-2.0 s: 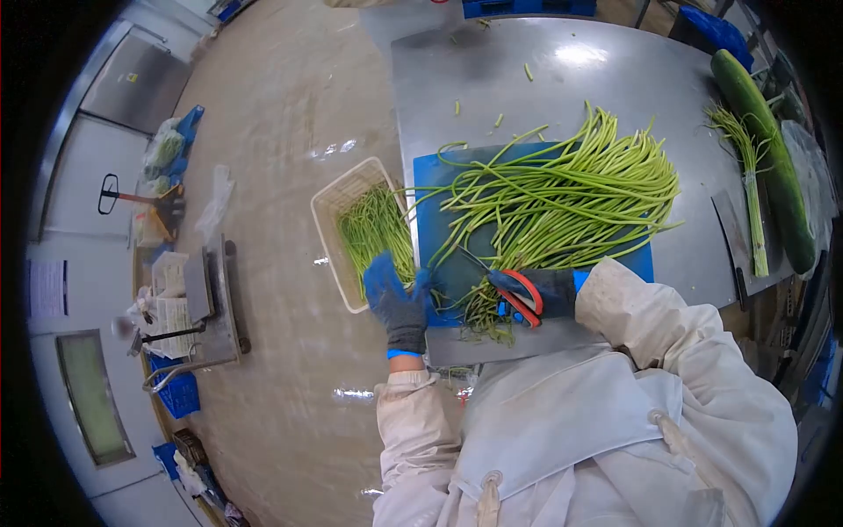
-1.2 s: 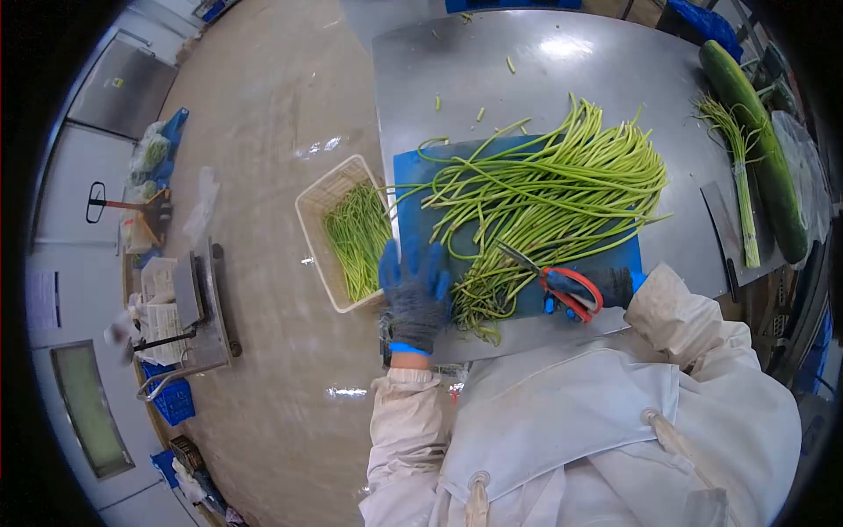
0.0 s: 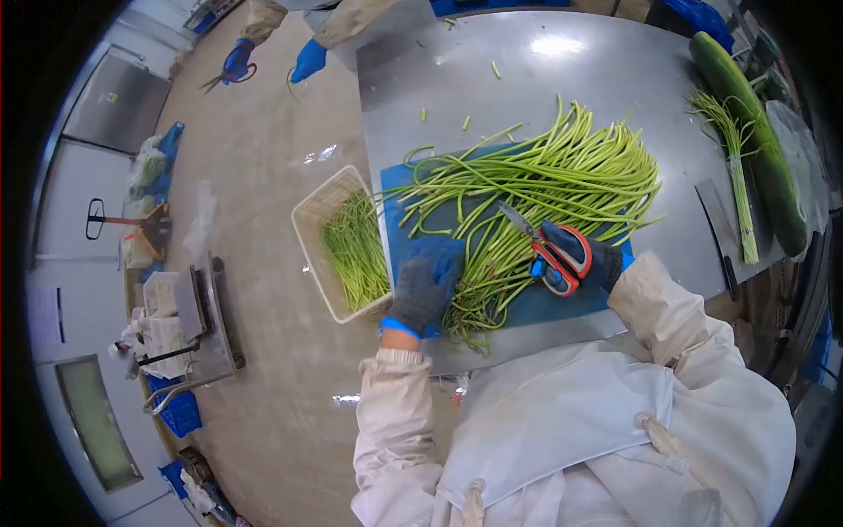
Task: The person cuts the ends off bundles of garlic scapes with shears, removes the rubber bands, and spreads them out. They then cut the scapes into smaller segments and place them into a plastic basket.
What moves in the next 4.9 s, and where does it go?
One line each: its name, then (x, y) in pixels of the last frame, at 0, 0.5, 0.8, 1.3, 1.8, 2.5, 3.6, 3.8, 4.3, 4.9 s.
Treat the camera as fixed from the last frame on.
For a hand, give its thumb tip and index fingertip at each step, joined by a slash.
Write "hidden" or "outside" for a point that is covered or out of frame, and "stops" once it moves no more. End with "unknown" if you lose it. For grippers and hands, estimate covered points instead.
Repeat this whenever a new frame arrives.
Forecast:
red-handled shears: (549, 250) (550, 290) (524, 289) (516, 287) (536, 303) (495, 309) (512, 314) (504, 309) (505, 300) (466, 269)
left hand: (447, 264)/(450, 242) (467, 278)/(455, 265) (467, 284)/(451, 270) (447, 280)/(438, 273) (455, 306)/(448, 290) (408, 287)/(393, 267) (400, 304)/(388, 291) (440, 288)/(429, 278) (430, 296)/(422, 287) (414, 302)/(408, 279)
right hand: (545, 226)/(539, 258) (542, 275)/(542, 308) (508, 283)/(522, 301) (501, 287)/(508, 298) (524, 269)/(517, 308) (474, 296)/(489, 328) (491, 305)/(502, 332) (487, 303)/(500, 327) (493, 314)/(494, 310) (448, 254)/(463, 283)

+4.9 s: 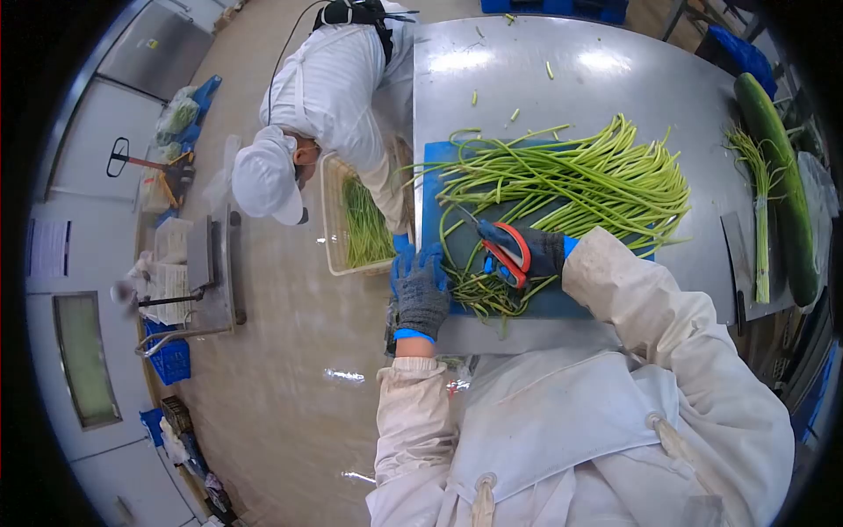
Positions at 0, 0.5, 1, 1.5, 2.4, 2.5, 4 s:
red-handled shears: (501, 249) (509, 291) (510, 288) (539, 294) (510, 276) (513, 284) (536, 330)
left hand: (440, 276)/(438, 251) (439, 281)/(430, 280) (442, 284)/(428, 285) (418, 323)/(406, 306) (449, 270)/(438, 276) (448, 271)/(437, 277) (461, 287)/(460, 282)
right hand: (486, 230)/(494, 263) (489, 287)/(509, 305) (493, 292)/(504, 302) (518, 281)/(534, 305) (493, 279)/(509, 290) (492, 290)/(513, 295) (523, 322)/(523, 351)

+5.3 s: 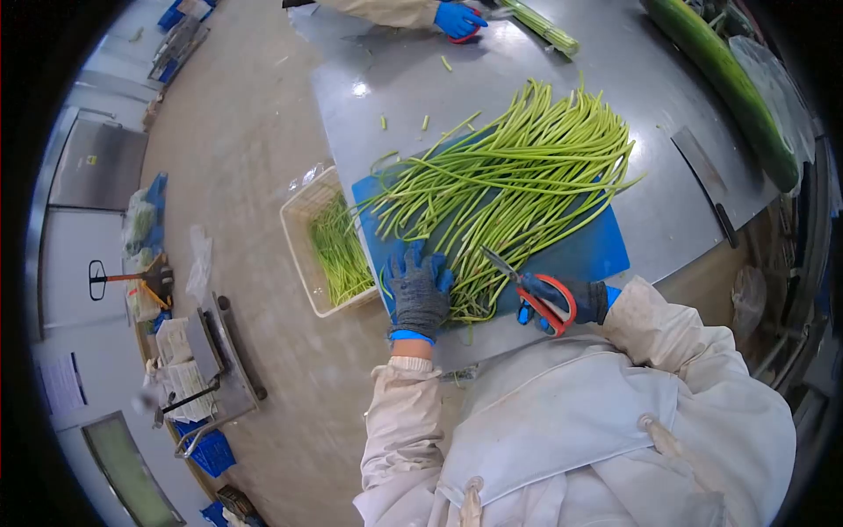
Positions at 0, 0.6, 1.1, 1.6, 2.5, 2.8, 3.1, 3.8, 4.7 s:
red-handled shears: (537, 294) (505, 289) (512, 289) (488, 294) (535, 245) (520, 207) (554, 244) (564, 248) (554, 255)
left hand: (444, 271)/(436, 256) (444, 274)/(435, 258) (425, 281)/(414, 271) (432, 274)/(416, 263) (402, 233)/(384, 222) (383, 273)/(372, 265) (362, 351)/(342, 338) (451, 214)/(442, 207) (430, 292)/(419, 278)
right hand: (526, 275)/(522, 304) (490, 288)/(498, 303) (491, 286)/(503, 308) (466, 287)/(488, 313) (528, 271)/(514, 227) (514, 209)/(500, 184) (555, 212)/(545, 242) (564, 222)/(548, 253) (537, 249)/(538, 270)

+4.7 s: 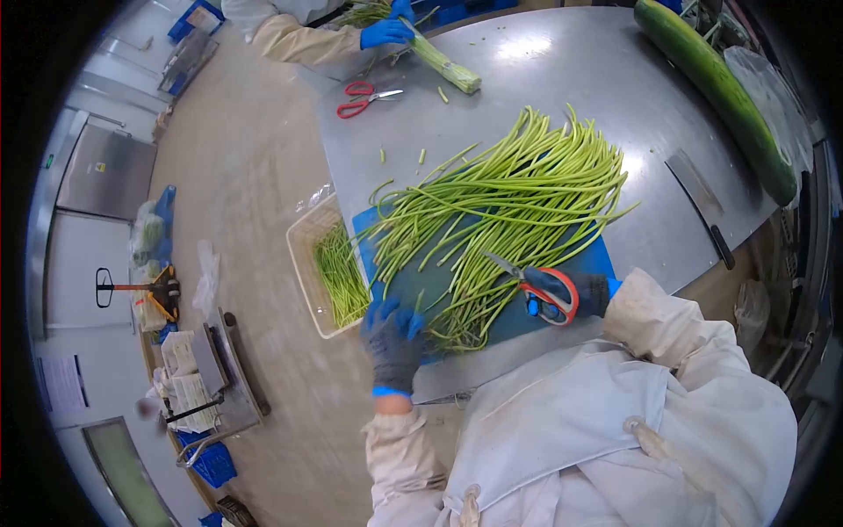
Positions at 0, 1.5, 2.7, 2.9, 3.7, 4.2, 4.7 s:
red-handled shears: (540, 289) (524, 300) (525, 291) (526, 290) (512, 265) (491, 308) (499, 313)
left hand: (423, 322)/(413, 310) (471, 281)/(460, 274) (457, 281)/(450, 276) (451, 288)/(444, 283) (419, 298)/(411, 287) (429, 307)/(418, 305) (418, 306)/(407, 297)
right hand: (523, 283)/(526, 302) (516, 277)/(511, 310) (514, 282)/(516, 308) (511, 286)/(519, 305) (503, 239)/(505, 269) (469, 308)/(495, 325) (486, 312)/(491, 325)

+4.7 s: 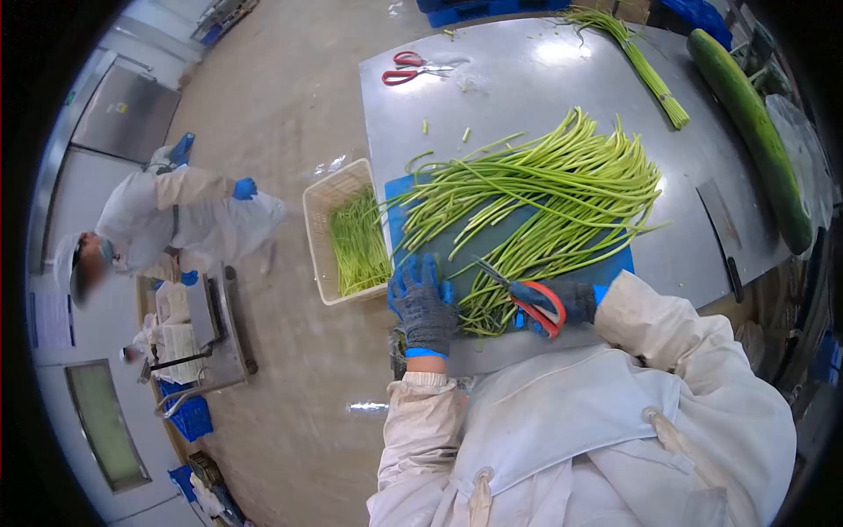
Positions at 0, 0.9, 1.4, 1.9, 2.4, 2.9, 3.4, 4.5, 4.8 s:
red-handled shears: (528, 300) (533, 309) (533, 303) (542, 298) (563, 295) (538, 312) (543, 319) (543, 313) (537, 307)
left hand: (446, 281)/(436, 269) (452, 283)/(444, 275) (467, 270)/(453, 252) (432, 295)/(421, 277) (461, 286)/(456, 275) (461, 305)/(456, 287) (480, 290)/(471, 281) (481, 284)/(472, 282) (482, 283)/(473, 283)
right hand: (518, 296)/(517, 312) (527, 287)/(521, 319) (527, 283)/(522, 318) (535, 284)/(525, 301) (570, 272)/(547, 306) (528, 297)/(525, 325) (533, 305)/(535, 340) (523, 304)/(539, 331) (520, 299)/(533, 323)

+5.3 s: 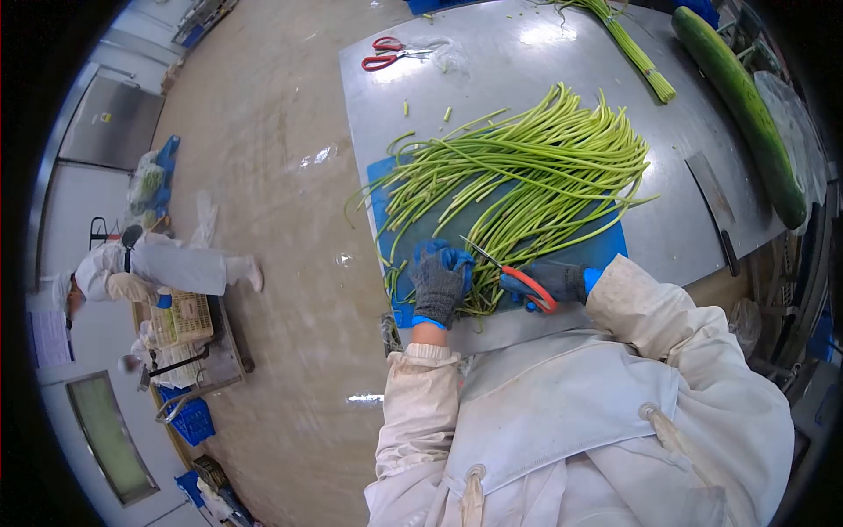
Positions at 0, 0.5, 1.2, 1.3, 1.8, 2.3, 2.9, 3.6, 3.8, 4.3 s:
red-handled shears: (519, 281) (538, 287) (524, 280) (525, 274) (491, 248) (490, 288) (529, 274) (528, 302) (521, 302) (551, 299)
left hand: (465, 261)/(460, 260) (397, 289)/(391, 284) (464, 262)/(457, 257) (459, 262)/(451, 258) (399, 290)/(391, 268) (424, 289)/(412, 284) (401, 330)/(392, 321) (460, 285)/(455, 279) (459, 284)/(451, 281) (426, 297)/(417, 291)
right hand: (521, 305)/(498, 278) (526, 267)/(524, 303) (510, 271)/(521, 300) (509, 271)/(522, 295) (484, 226)/(483, 257) (467, 284)/(489, 307) (517, 269)/(516, 287) (515, 284)/(517, 314) (501, 291)/(512, 319) (537, 293)/(541, 312)

